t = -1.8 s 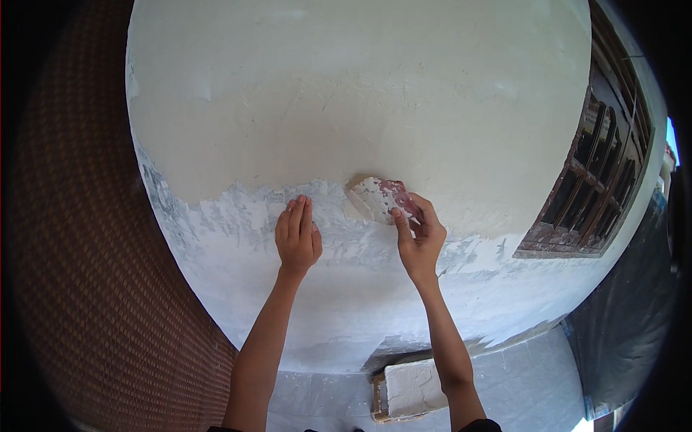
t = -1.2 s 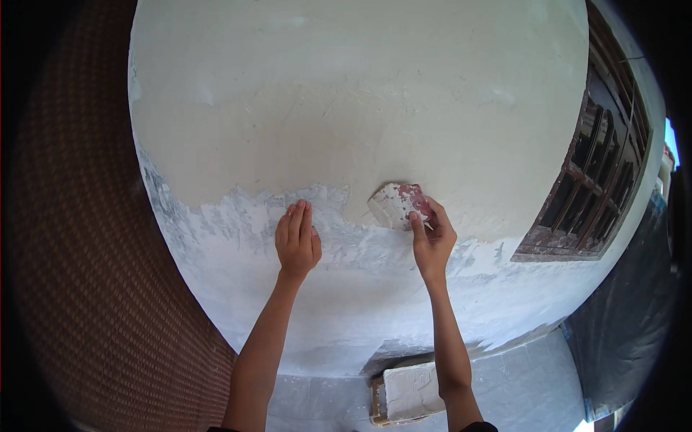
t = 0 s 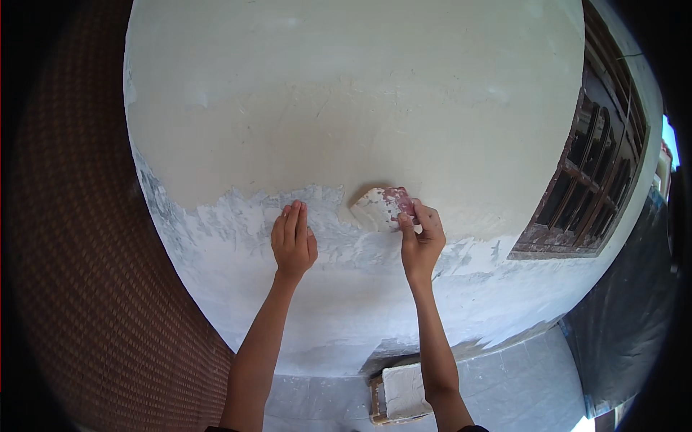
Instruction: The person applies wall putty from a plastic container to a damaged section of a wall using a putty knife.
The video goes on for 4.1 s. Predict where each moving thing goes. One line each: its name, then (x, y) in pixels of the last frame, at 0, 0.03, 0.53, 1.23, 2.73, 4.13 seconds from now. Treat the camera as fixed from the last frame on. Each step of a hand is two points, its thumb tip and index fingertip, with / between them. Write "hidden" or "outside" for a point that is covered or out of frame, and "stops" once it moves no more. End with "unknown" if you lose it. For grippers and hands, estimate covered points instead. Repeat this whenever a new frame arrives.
red putty scraper: (384, 210) (375, 211) (451, 253) (446, 391) (424, 409) (417, 246)
left hand: (306, 231)/(305, 208) (306, 230)/(304, 207) (306, 232)/(304, 209) (387, 409)/(385, 396) (398, 423)/(380, 409) (316, 292)/(307, 266)
right hand: (404, 215)/(409, 201) (401, 215)/(407, 201) (466, 268)/(473, 256) (454, 391)/(458, 386) (432, 407)/(428, 404) (427, 258)/(431, 239)

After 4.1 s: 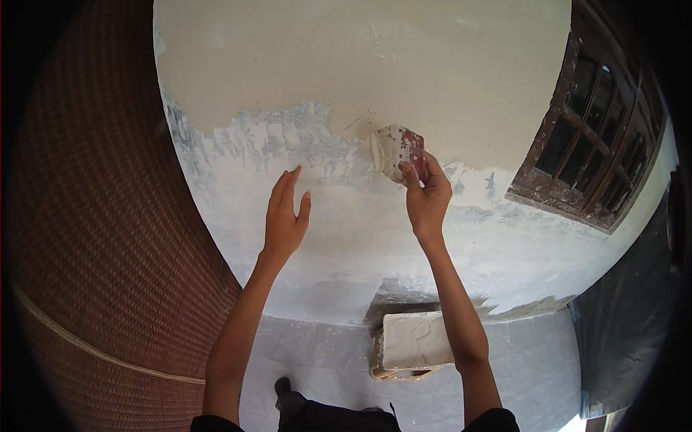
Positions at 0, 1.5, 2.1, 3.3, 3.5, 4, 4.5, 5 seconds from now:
red putty scraper: (398, 153) (341, 168) (356, 142) (375, 157) (372, 139) (362, 148) (365, 131) (352, 135)
left hand: (307, 195)/(299, 170) (303, 148)/(304, 128) stops
right hand: (408, 165)/(412, 149) (342, 184)/(335, 173) (352, 169)/(343, 156) (372, 178)/(363, 164) (373, 168)/(363, 156) (378, 160)/(375, 144) (378, 136)/(381, 118) (370, 140)/(370, 123)

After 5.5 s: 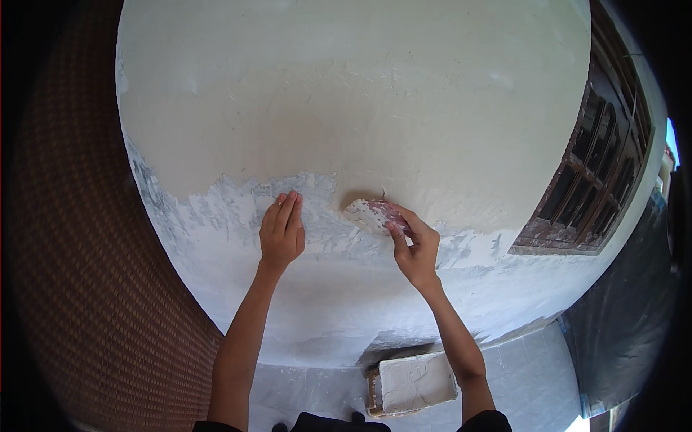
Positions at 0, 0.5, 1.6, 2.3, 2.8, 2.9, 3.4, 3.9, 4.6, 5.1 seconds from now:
red putty scraper: (376, 216) (369, 219) (413, 193) (406, 216) (412, 222) (382, 218) (361, 226) (363, 221) (423, 200) (441, 199)
right hand: (393, 221)/(396, 201) (386, 222)/(389, 204) (421, 207)/(431, 195) (416, 228)/(428, 214) (421, 233)/(432, 221) (396, 233)/(408, 219) (377, 239)/(388, 223) (377, 235)/(387, 220) (431, 212)/(441, 200) (446, 210)/(458, 199)

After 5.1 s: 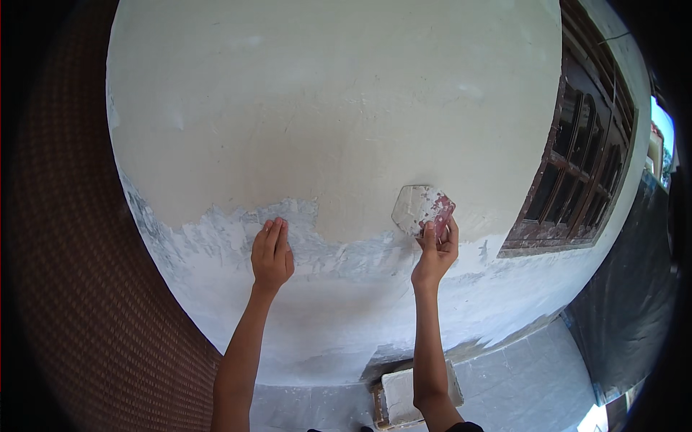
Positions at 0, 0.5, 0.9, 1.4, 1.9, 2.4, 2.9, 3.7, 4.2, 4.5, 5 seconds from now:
red putty scraper: (423, 212) (442, 220) (440, 223) (442, 236) (464, 352) (468, 424) (450, 408) (437, 400) (437, 406) (435, 409) (431, 402)
left hand: (281, 243)/(283, 223) (280, 243)/(282, 223) (278, 244)/(280, 223) (269, 245)/(269, 222) (309, 316)/(305, 289) (338, 430)/(332, 414) outside (407, 428)/(378, 420) stops
right hand: (428, 222)/(440, 211) (444, 232)/(456, 222) (441, 234)/(453, 224) (449, 251)/(457, 241) (469, 362)/(477, 351) (473, 431)/(479, 424) (457, 410)/(459, 405) (443, 398)/(440, 393) (444, 404)/(439, 401) (442, 406)/(437, 404) (434, 398)/(430, 394)

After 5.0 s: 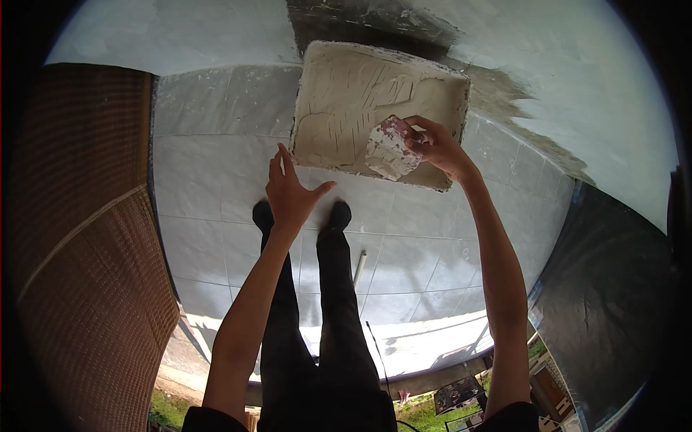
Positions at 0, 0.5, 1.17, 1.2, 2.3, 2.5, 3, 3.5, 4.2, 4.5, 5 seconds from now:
red putty scraper: (394, 147) (366, 27) hidden hidden hidden hidden hidden hidden hidden hidden hidden
left hand: (329, 182)/(278, 146) (170, 176)/(145, 138) unknown
right hand: (403, 142)/(400, 127) (444, 45)/(412, 3) unknown

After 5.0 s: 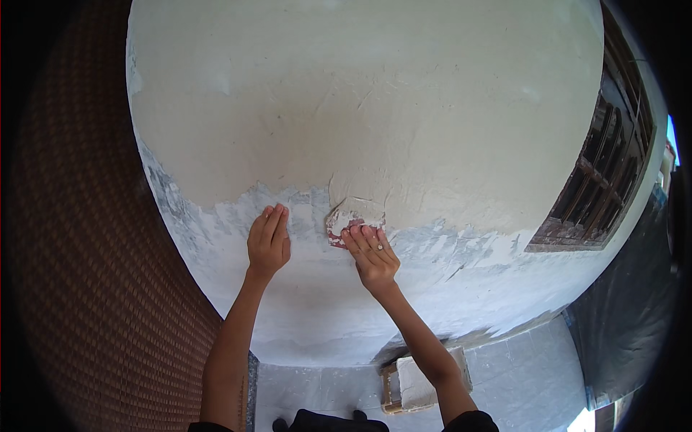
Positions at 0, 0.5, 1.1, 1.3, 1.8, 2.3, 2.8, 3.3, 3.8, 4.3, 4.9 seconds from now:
red putty scraper: (355, 221) (362, 200) (363, 203) (366, 244) (364, 245) (353, 245) (358, 240) (369, 228) (364, 243) (352, 223) (363, 204)
right hand: (354, 244)/(345, 232) (367, 225)/(355, 213) (367, 228)/(356, 216) (368, 267)/(359, 255) (368, 265)/(356, 254) (356, 266)/(345, 256) (362, 262)/(351, 250) (373, 254)/(363, 242) (367, 264)/(357, 253) (356, 245)/(347, 230) (372, 231)/(361, 215)

